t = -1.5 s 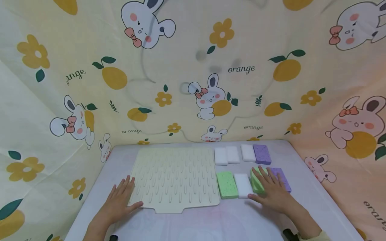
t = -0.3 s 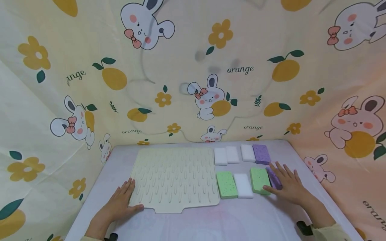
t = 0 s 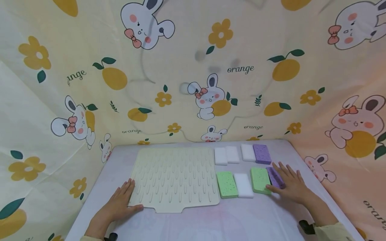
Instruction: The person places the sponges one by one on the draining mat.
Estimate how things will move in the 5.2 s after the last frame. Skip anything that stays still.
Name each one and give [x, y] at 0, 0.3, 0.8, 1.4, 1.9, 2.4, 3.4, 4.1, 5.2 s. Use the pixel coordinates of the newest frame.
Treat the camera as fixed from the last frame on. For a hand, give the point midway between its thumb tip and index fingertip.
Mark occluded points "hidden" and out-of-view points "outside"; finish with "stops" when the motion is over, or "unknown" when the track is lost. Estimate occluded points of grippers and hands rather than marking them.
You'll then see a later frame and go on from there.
purple sponge: [277, 178] [277, 178] [277, 178] [277, 178] [278, 179] [278, 179] [279, 173] [262, 169] [236, 163]
right hand: [273, 174] [276, 174] [278, 176] [279, 177] [282, 180] [282, 180] [282, 174] [267, 171] [241, 164]

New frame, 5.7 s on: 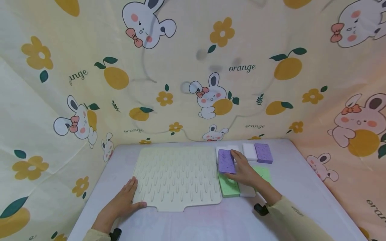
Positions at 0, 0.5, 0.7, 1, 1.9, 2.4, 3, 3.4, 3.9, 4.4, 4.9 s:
purple sponge: [227, 161] [215, 160] [211, 159] [203, 158] [184, 159] [176, 160] [170, 158] [167, 157] [162, 157] [158, 155] [157, 155]
right hand: [232, 162] [220, 161] [217, 160] [209, 159] [189, 160] [181, 160] [176, 159] [173, 157] [168, 156] [165, 156] [163, 155]

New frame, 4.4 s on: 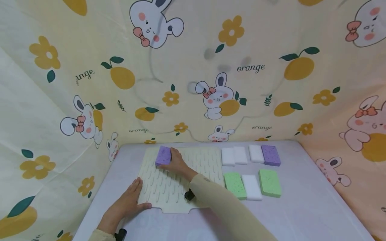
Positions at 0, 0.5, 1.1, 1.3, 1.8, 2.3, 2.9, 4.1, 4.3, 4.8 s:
right hand: [169, 156] [168, 156] [168, 158] [168, 159] [167, 159] [172, 157] [182, 155] [207, 157] [212, 157] [226, 161]

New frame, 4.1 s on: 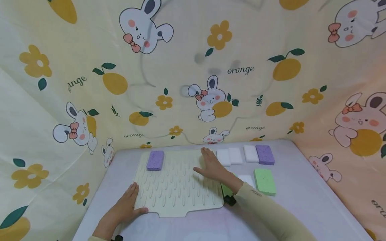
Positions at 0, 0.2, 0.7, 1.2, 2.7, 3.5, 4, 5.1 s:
green sponge: [265, 181] [265, 181] [265, 181] [265, 181] [265, 181] [264, 180] [261, 173] [240, 167]
right hand: [202, 158] [207, 158] [221, 162] [237, 166] [269, 181] [269, 180] [266, 174] [245, 167]

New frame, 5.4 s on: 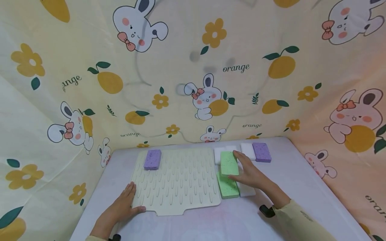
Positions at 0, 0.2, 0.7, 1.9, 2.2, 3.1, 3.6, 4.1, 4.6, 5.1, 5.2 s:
green sponge: [229, 164] [226, 163] [215, 161] [191, 158] [186, 160] [177, 159] [172, 159] [170, 159] stops
right hand: [234, 164] [230, 162] [220, 160] [196, 159] [191, 159] unknown

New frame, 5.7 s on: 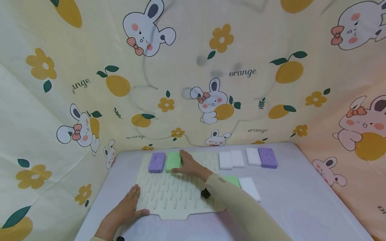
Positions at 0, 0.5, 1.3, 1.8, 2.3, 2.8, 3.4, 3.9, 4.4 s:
right hand: [180, 159] [186, 158] [210, 154] [230, 154] [248, 157] [263, 158] [269, 154] [269, 153] [270, 156]

